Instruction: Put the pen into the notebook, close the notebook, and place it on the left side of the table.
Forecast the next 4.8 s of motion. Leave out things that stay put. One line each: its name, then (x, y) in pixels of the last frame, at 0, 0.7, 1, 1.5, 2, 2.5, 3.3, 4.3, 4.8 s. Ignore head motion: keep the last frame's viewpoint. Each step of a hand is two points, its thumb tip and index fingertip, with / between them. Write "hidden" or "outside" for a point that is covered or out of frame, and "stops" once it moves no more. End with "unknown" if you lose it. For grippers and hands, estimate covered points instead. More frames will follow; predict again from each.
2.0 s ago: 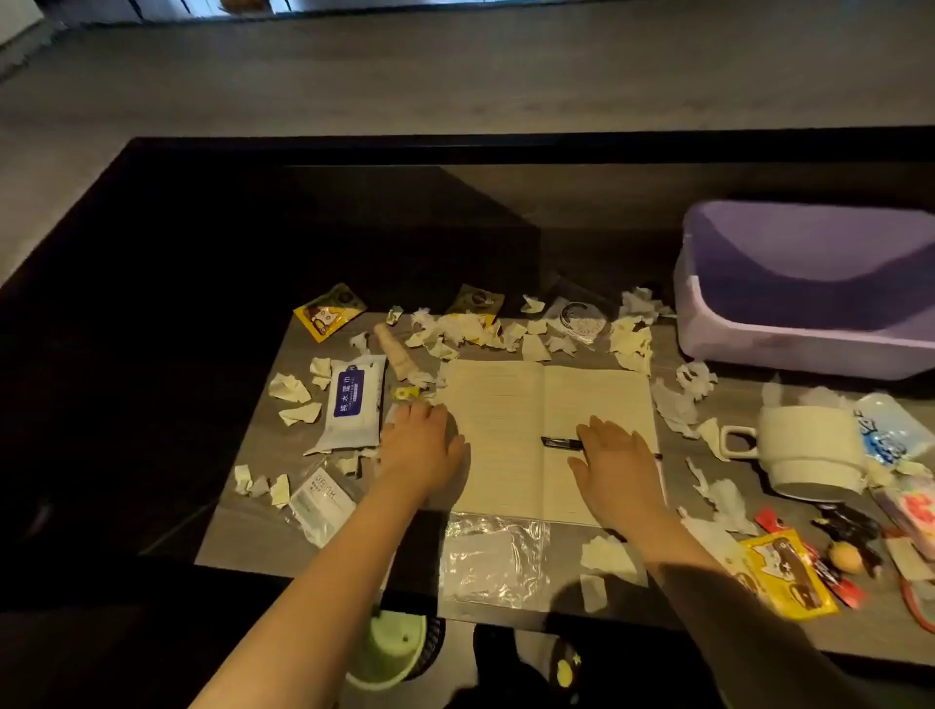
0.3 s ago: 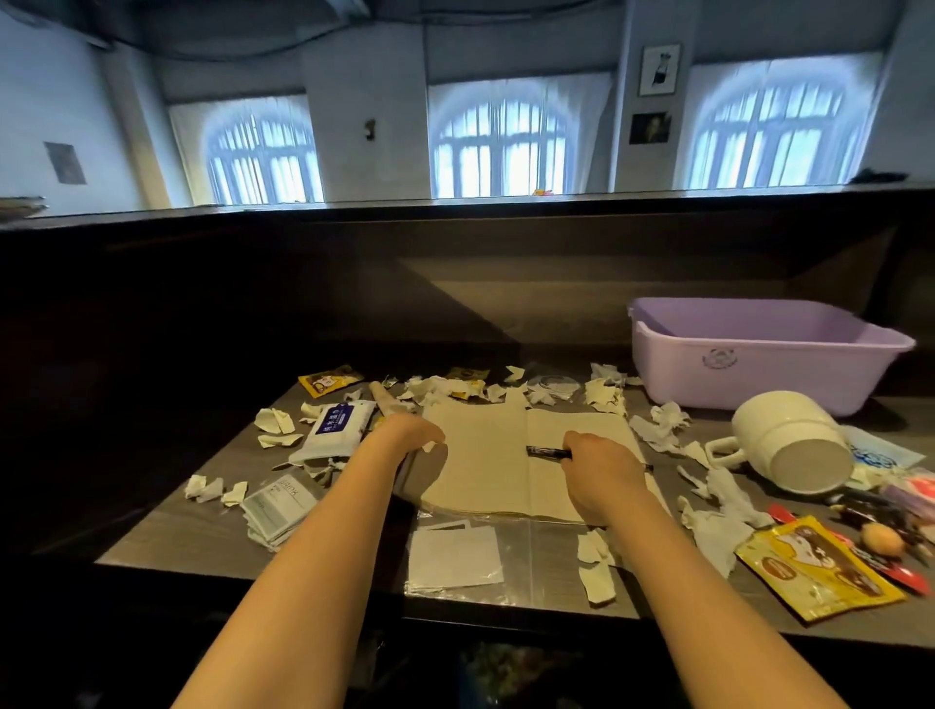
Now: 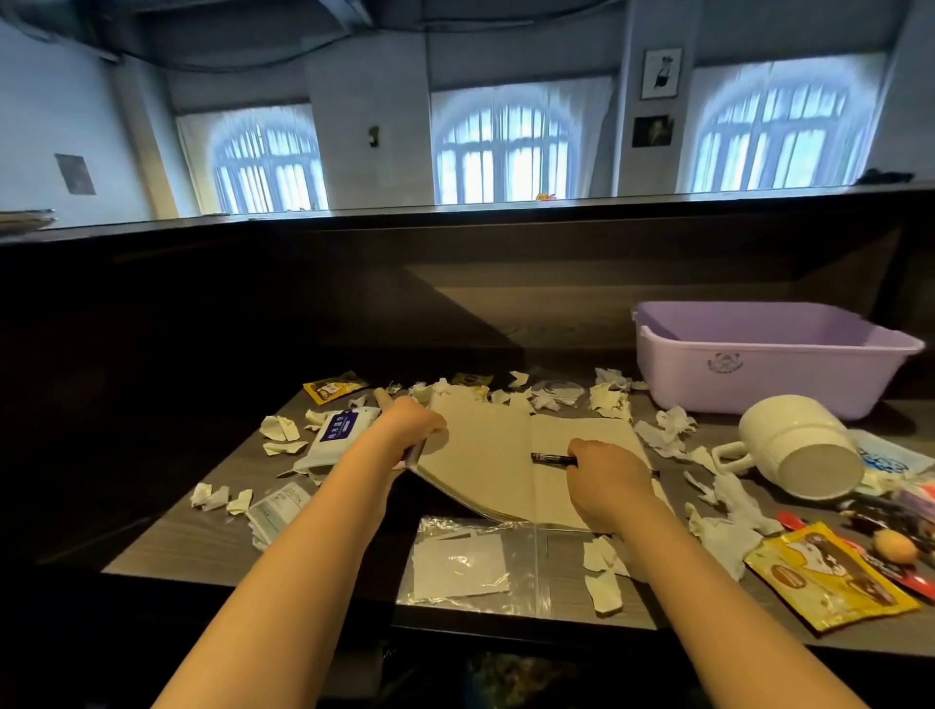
pastel cartoon notebook: (529, 462) (542, 470) (527, 470) (511, 469) (549, 468) (595, 438) (559, 452) (469, 417) (353, 432)
black-capped pen: (565, 462) (524, 444) (524, 444) (524, 444) (569, 464) hidden hidden hidden hidden
left hand: (441, 426)/(429, 441) (430, 454)/(428, 447) (434, 455)/(430, 447) (432, 454)/(428, 448) (516, 368)/(511, 367) (561, 445)/(559, 456) (536, 442)/(517, 455) (430, 443)/(414, 431) (274, 461)/(261, 450)
right hand: (573, 461)/(569, 459) (427, 407)/(429, 405) (463, 379)/(460, 379) (526, 407)/(520, 403) (579, 452)/(570, 442) (620, 438)/(623, 407) (604, 453)/(609, 461) (505, 441)/(515, 424) (390, 442)/(405, 423)

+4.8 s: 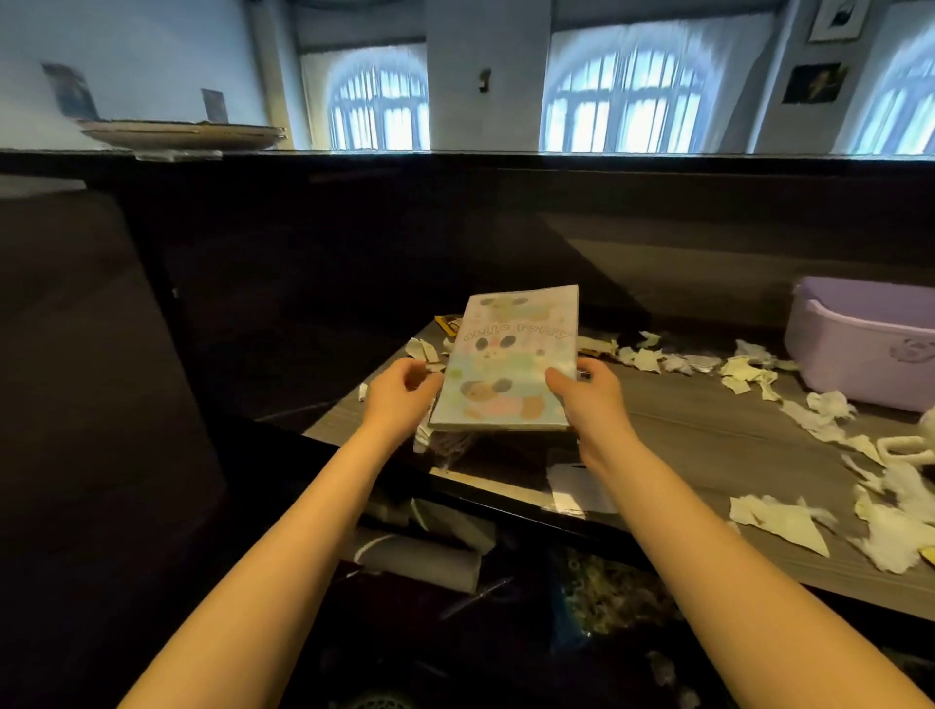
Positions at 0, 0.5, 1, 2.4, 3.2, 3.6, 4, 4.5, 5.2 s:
pastel cartoon notebook: (511, 358) (559, 342) (572, 338) (534, 345) (411, 401) (401, 403) (406, 390) (412, 389) (373, 373)
clear bag with stack of printed cards: (458, 425) (475, 428) (505, 432) stops
left hand: (442, 372)/(426, 362) (492, 408)/(459, 392) (429, 370)/(432, 358) (465, 318)/(468, 331) (389, 396)/(361, 391) (396, 422)/(378, 434) (374, 416)/(378, 391) (385, 399)/(385, 384) (727, 416)/(706, 405)
right hand: (549, 372)/(558, 359) (584, 350)/(596, 338) (599, 340)/(611, 331) (569, 338)/(574, 330) (433, 420)/(436, 404) (423, 456)/(430, 430) (387, 443)/(418, 427) (427, 409)/(430, 383) (823, 424)/(813, 406)

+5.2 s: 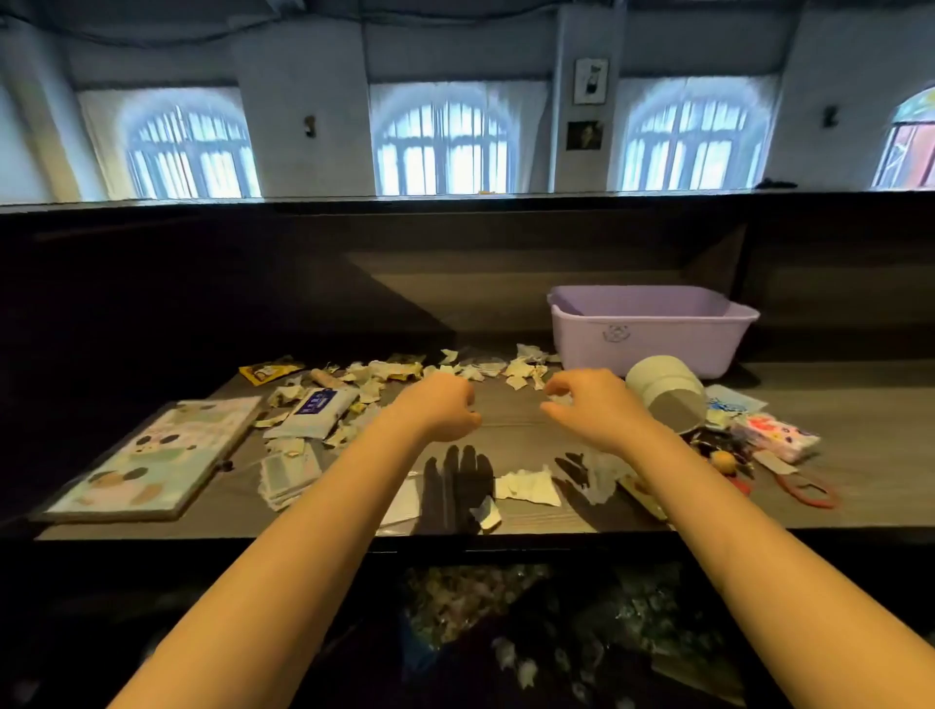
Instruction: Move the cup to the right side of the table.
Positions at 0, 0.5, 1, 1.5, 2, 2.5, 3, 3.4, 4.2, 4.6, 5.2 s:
white mug: (668, 392) (669, 393) (651, 369) (634, 364) (598, 369) (576, 354) (591, 347) (585, 345) (656, 348) (661, 342) (662, 341)
red stick packet: hidden (659, 451) (659, 451) (659, 451) (659, 451) (608, 457) (648, 465) stops
pink patterned tissue pack: (776, 436) (776, 436) (776, 436) (776, 436) (776, 436) (776, 436) (776, 436) (776, 436) (716, 422) (699, 440) (699, 440)
blue and white sachet: (732, 401) (732, 401) (732, 401) (732, 401) (732, 401) (732, 401) (737, 398) (647, 390) (635, 399) stops
left hand: (479, 411)/(470, 404) (613, 402)/(598, 399) (607, 363)/(598, 367) (620, 389)/(603, 376) (595, 382)/(573, 381) (570, 365)/(554, 371) (588, 359)/(569, 364) (582, 356)/(563, 363) (660, 355)/(632, 365) (662, 350)/(637, 359) (664, 350)/(640, 356)
right hand: (540, 402)/(539, 388) (643, 373)/(679, 363) (633, 375)/(673, 336) (626, 403)/(648, 333) (667, 428)/(689, 421) (601, 405)/(606, 390) (653, 400)/(680, 389) (604, 398)/(595, 407) (708, 417)/(705, 403) (709, 368)/(698, 361) (706, 370)/(691, 371)

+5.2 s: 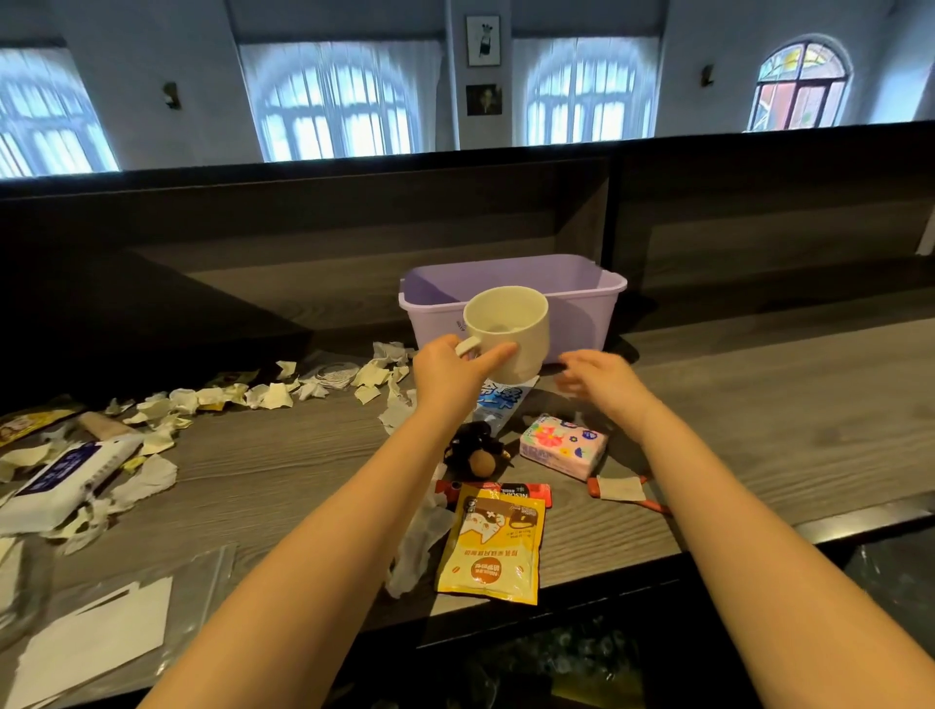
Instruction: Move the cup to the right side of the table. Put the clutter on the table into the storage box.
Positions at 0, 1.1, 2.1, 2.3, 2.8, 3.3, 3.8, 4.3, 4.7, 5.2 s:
white mug: (507, 332) (587, 368) stops
large yellow snack packet: (494, 544) (494, 544) (494, 544) (454, 528) (390, 487) (393, 397) (443, 267) hidden hidden hidden
clear zip bag with blank white cards: (102, 637) (102, 637) (102, 637) (102, 633) (164, 554) (208, 446) (306, 319) (348, 296) (368, 274) (437, 264)
left hand: (510, 343)/(485, 352) (545, 359)/(519, 349) (225, 610)/(198, 541) (237, 632)/(211, 563) (184, 556)/(192, 568) (189, 413)/(204, 425) (286, 275)/(293, 291) (337, 267)/(342, 266) (355, 248)/(355, 244) (400, 288)/(399, 270)
right hand: (565, 358)/(553, 359) (609, 350)/(630, 334) (432, 558)/(466, 506) (416, 554)/(454, 498) (417, 506)/(393, 480) (424, 412)/(410, 400) (462, 272)/(455, 277) (491, 288)/(486, 274) (395, 283)/(408, 231) (480, 256)/(466, 244)

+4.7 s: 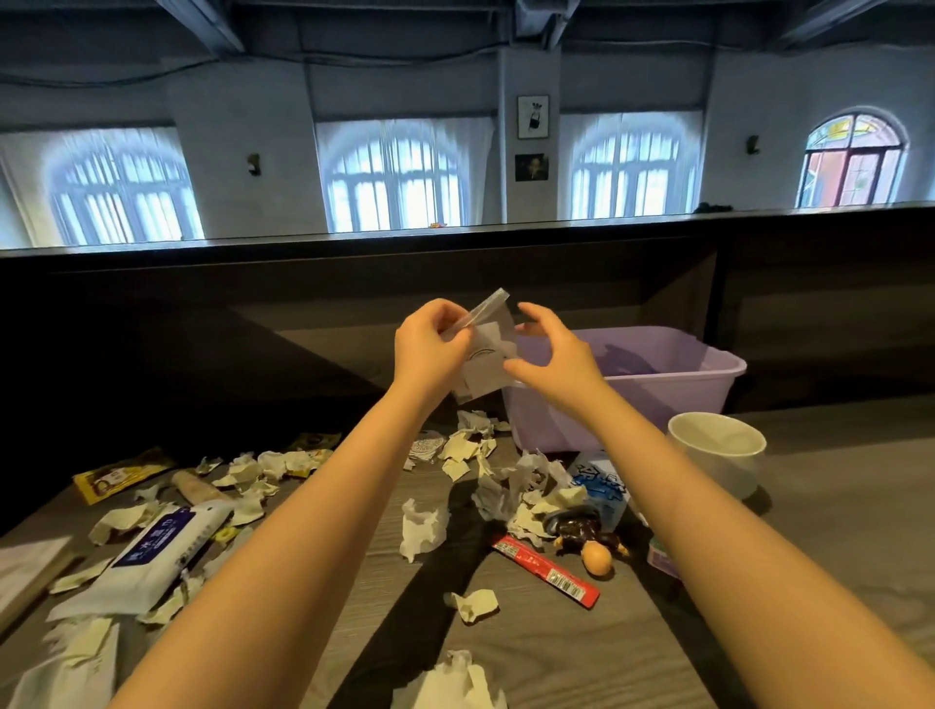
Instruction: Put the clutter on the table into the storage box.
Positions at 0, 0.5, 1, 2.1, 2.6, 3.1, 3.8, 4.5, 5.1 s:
clear zip bag with blank white cards: (484, 351) (545, 339) hidden hidden hidden hidden hidden hidden hidden
red stick packet: (546, 570) (546, 570) (546, 570) hidden (516, 453) (507, 352) (515, 349) hidden hidden
pink patterned tissue pack: (665, 557) (665, 557) (665, 557) (662, 550) (653, 498) (613, 346) hidden hidden hidden
left hand: (472, 324)/(472, 319) (507, 363)/(502, 343) (506, 391)/(510, 372) (585, 559)/(572, 544) (521, 435)/(521, 451) (497, 339)/(492, 333) (503, 344)/(496, 341) (523, 360)/(516, 352) (503, 481)/(494, 459)
right hand: (506, 359)/(519, 306) (590, 333)/(572, 319) (571, 363)/(568, 344) (643, 551)/(654, 507) (637, 509)/(645, 470) (600, 349)/(622, 334) (591, 359)/(599, 363) (592, 360)/(598, 351) (571, 517)/(579, 464)

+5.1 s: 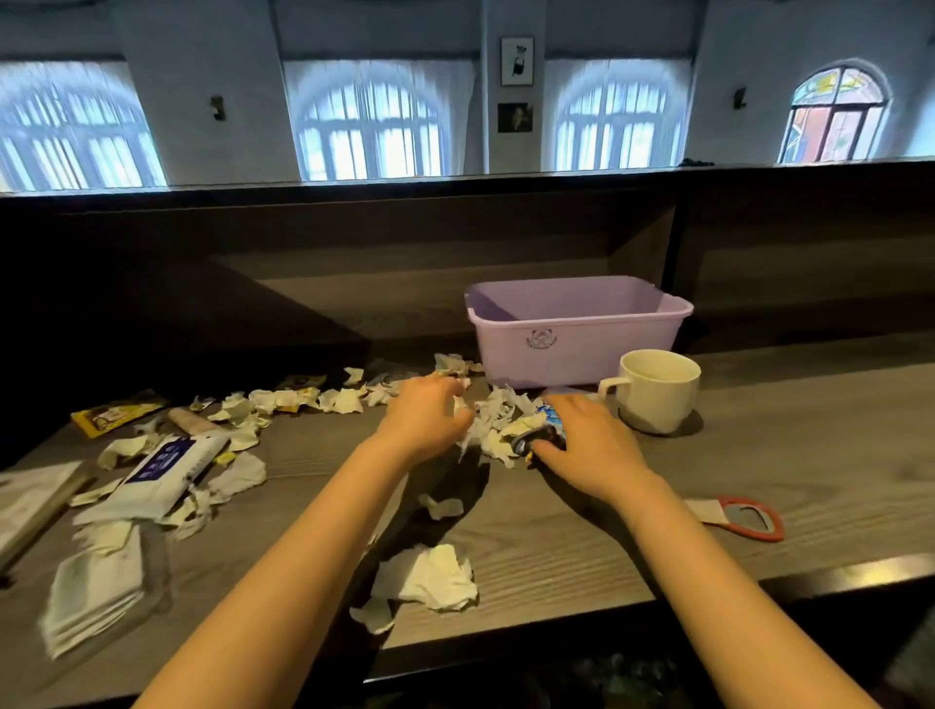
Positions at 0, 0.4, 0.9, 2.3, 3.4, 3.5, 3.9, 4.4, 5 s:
bald figurine in dark clothes: (538, 437) (540, 444) (484, 431) (281, 399) (271, 398) (281, 398) (343, 320) (445, 297) (496, 277)
small clear bag with round-patterned card: (387, 380) (387, 380) (387, 380) (378, 395) (340, 327) (346, 331) (468, 307) (578, 271) hidden
left hand: (474, 405)/(466, 390) (480, 435)/(469, 419) (464, 393)/(469, 416) (284, 394)/(280, 393) (290, 402)/(273, 397) (298, 403)/(280, 394) (358, 331)/(341, 316) (451, 297)/(437, 289) (498, 285)/(491, 269)
right hand: (532, 436)/(541, 393) (546, 448)/(545, 411) (496, 454)/(501, 407) (385, 418)/(392, 382) (363, 338)/(365, 324) (367, 341)/(372, 323) (502, 310)/(501, 291) (596, 279)/(598, 248) (563, 307)/(554, 300)

